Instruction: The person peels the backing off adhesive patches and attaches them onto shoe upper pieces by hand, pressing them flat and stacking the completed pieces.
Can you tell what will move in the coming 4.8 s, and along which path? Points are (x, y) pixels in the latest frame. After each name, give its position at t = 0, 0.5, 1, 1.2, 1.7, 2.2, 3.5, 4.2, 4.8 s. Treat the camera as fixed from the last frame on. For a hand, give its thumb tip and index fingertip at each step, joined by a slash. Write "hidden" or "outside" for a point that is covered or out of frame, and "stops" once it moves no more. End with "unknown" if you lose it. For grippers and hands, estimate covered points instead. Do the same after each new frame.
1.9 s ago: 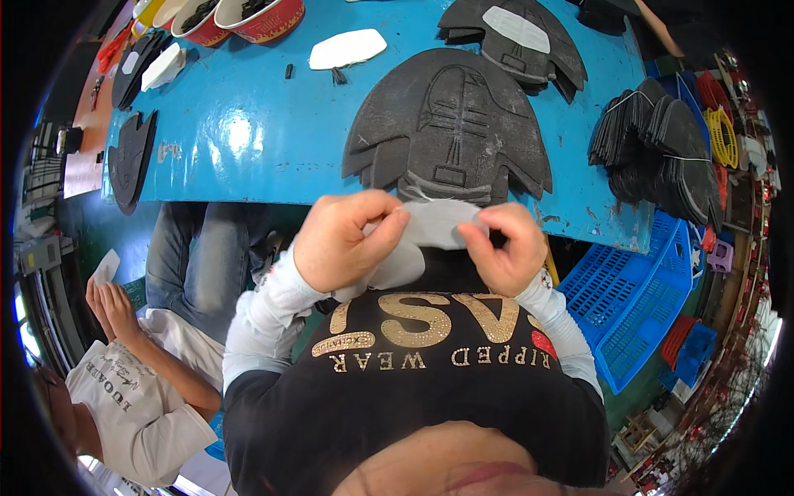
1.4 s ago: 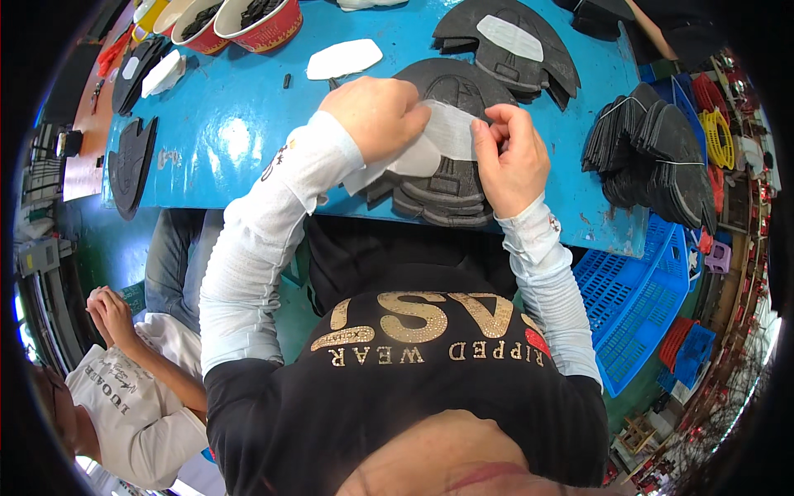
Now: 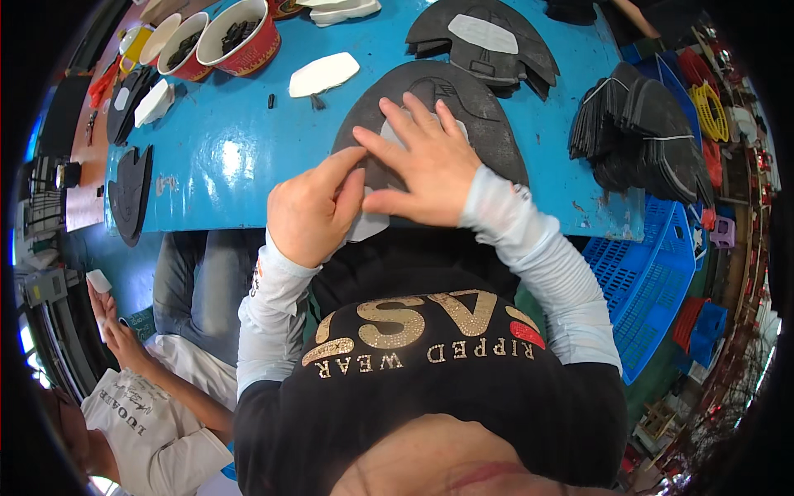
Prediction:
black shoe upper piece: (432, 141) (426, 134) (481, 14) (484, 35) stops
white adhesive patch: (422, 134) (427, 131) (481, 15) (487, 31) stops
white adhesive patch: hidden (394, 228) (399, 201) (406, 153) (427, 139) (430, 155) (423, 165) (433, 161) (436, 158)
white adhesive patch: (368, 224) (358, 261) (359, 244) (366, 208) (361, 170) (302, 135) stops
left hand: (357, 176)/(359, 155) (379, 205)/(380, 181) (368, 170)/(375, 150) (365, 134)/(372, 121) (347, 103)/(340, 89) (437, 173)/(413, 83) (429, 175)/(397, 112) (421, 172)/(425, 160) (407, 159)/(418, 157)
right hand: (373, 198)/(366, 125) (469, 134)/(497, 111) (543, 15)/(557, 11) (532, 19)/(552, 4) (473, 128)/(472, 116) (473, 138)/(482, 113) (465, 161)/(480, 137) (450, 162)/(463, 140) (450, 158)/(456, 145)

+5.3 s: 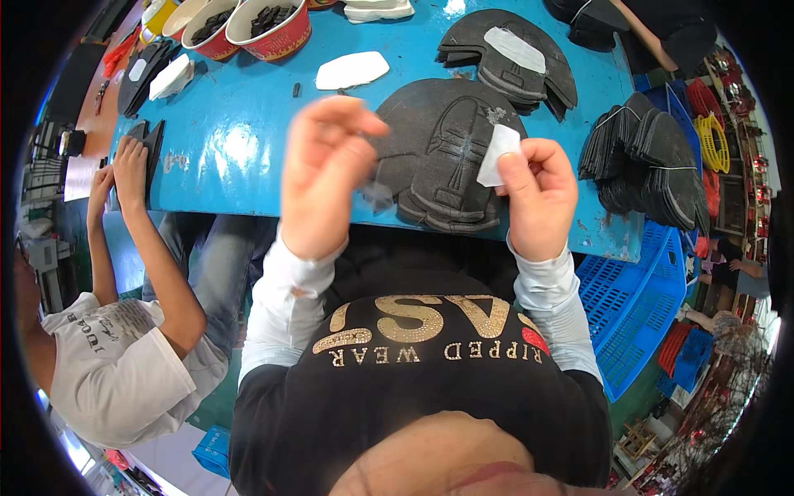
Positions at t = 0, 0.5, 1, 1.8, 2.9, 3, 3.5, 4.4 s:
black shoe upper piece: (449, 146) (449, 146) (449, 146) (449, 146) (515, 57) (536, 42) (513, 52) (513, 52)
white adhesive patch: (499, 156) (448, 193) (469, 148) (464, 149) (517, 64) (537, 41) (518, 47) (518, 47)
left hand: (353, 135)/(367, 125) (427, 197)/(440, 194) (455, 135)/(428, 128) (422, 191)/(429, 130) (334, 174)/(331, 150) (304, 162)/(304, 141) (244, 33)/(239, 11) (334, 122)/(318, 112)
right hand: (499, 164)/(507, 158) (478, 189)/(492, 171) (488, 153)/(508, 141) (475, 210)/(507, 144) (577, 97)/(589, 94) (584, 48)/(591, 45) (547, 95)/(546, 86) (542, 90)/(540, 82)

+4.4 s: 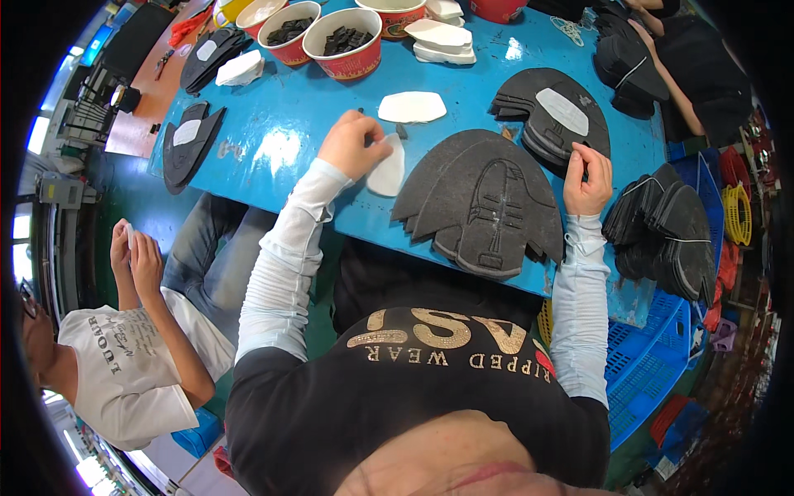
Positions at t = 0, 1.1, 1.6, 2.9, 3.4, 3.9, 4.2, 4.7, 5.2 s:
white adhesive patch: (387, 166) (486, 205) (506, 192) (532, 178) (499, 222) (487, 225) (494, 207) stops
white adhesive patch: hidden hidden (457, 173) (440, 273) (436, 282) (418, 256) (429, 230) hidden hidden
left hand: (389, 152)/(375, 139) (487, 234)/(480, 202) (431, 170)/(443, 173) (470, 242)/(473, 220) (476, 232)/(480, 249) (455, 211)/(446, 211) (469, 188)/(452, 190) (452, 185)/(469, 164) (444, 229)/(463, 200)
right hand: (578, 154)/(578, 146) (499, 208)/(512, 192) (538, 208)/(543, 196) (532, 204)/(541, 202) (514, 235)/(539, 205) (512, 227)/(522, 229) (520, 208)/(527, 212) (547, 214)/(563, 202) (462, 255)/(502, 181)

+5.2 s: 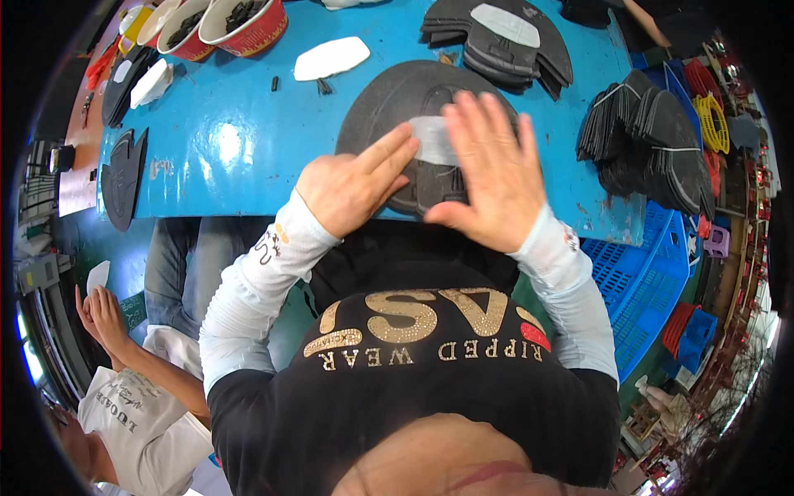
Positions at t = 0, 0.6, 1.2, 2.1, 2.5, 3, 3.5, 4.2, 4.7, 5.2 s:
black shoe upper piece: (434, 135) (434, 135) (461, 143) (511, 30) stops
white adhesive patch: (437, 140) (437, 140) (465, 151) (516, 24) stops
white adhesive patch: hidden hidden hidden (424, 175) (467, 136) (451, 146) (443, 161) (449, 150) (450, 152) (438, 192)
left hand: (394, 184)/(407, 145) (379, 174)/(392, 153) (353, 157)/(355, 136) (390, 106)/(407, 99) (450, 181)/(453, 150) (435, 169)/(441, 150) (442, 173)/(450, 157) (436, 163)/(440, 159) (439, 169)/(442, 159) (435, 170)/(435, 172)
right hand: (421, 209)/(449, 113) (454, 155)/(491, 91) (545, 121)/(563, 111) (458, 157)/(458, 136) (463, 155)/(491, 132) (460, 156)/(465, 133) (463, 157)/(477, 134) (461, 157)/(472, 139) (460, 156)/(476, 138) (462, 164)/(476, 154)

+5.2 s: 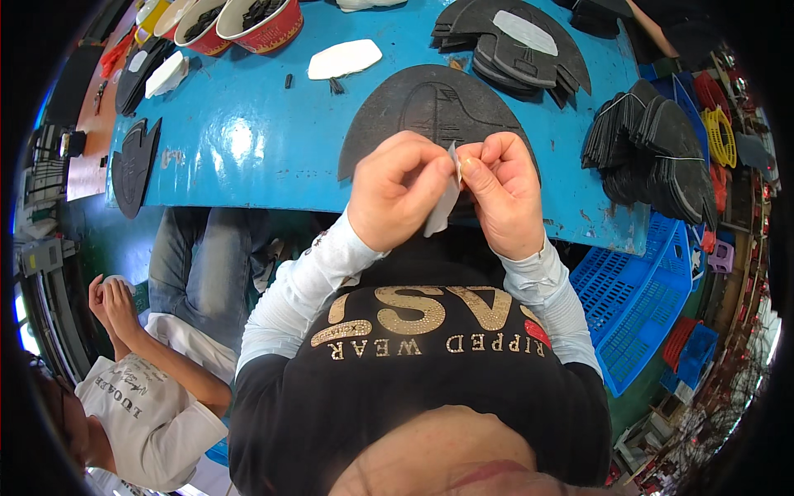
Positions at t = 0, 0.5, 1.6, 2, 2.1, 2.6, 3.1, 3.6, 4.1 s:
white adhesive patch: (444, 190) (444, 202) (446, 194) (447, 187) (445, 185) (442, 169) (503, 156) (471, 157) (457, 183)
clear backing film: hidden hidden hidden hidden hidden hidden (320, 154) (367, 204) (413, 253)
left hand: (442, 169)/(442, 171) (443, 172)/(442, 177) (442, 165)/(444, 173) (449, 169)/(449, 177) (444, 168)/(444, 176) (437, 172)/(434, 176) (292, 136)/(295, 150) (457, 210)/(443, 149) (432, 208)/(432, 220)
right hand: (468, 164)/(481, 155) (464, 167)/(475, 159) (467, 164)/(477, 150) (467, 171)/(478, 154) (470, 170)/(480, 153) (451, 168)/(453, 162) (551, 148)/(541, 149) (510, 137)/(500, 138) (476, 173)/(486, 154)

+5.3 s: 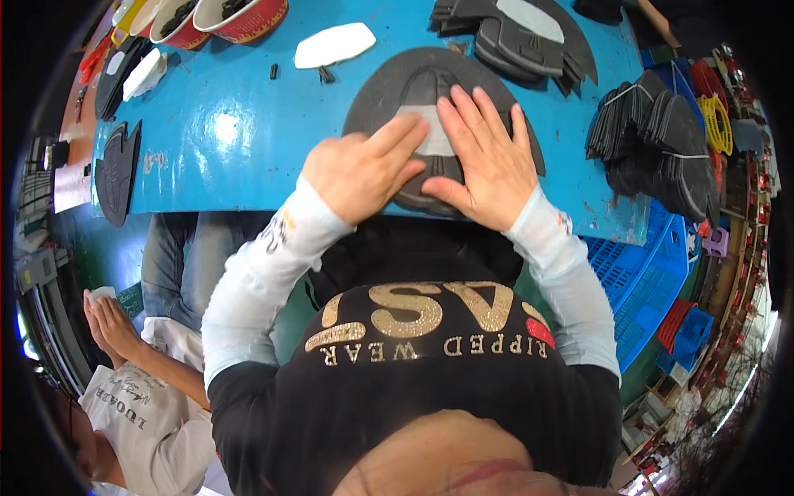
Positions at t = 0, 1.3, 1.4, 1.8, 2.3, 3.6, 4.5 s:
black shoe upper piece: (437, 126) (535, 11) (537, 12) (522, 27) stops
white adhesive patch: (428, 130) (539, 18) (542, 12) (526, 22) stops
white adhesive patch: (335, 45) (335, 45) (335, 45) (335, 45) (348, 44) (444, 135) (464, 126)
left hand: (410, 172)/(418, 133) (300, 168)/(303, 168) (320, 165)/(310, 151) (279, 141)/(284, 129) (325, 42)/(339, 39) (419, 104)/(426, 89) (459, 154)/(459, 125)
right hand: (429, 184)/(448, 105) (604, 31)/(601, 27) (592, 28)/(600, 21) (506, 105)/(514, 83) (515, 112)/(517, 95) (498, 132)/(509, 106) (481, 137)/(491, 118)

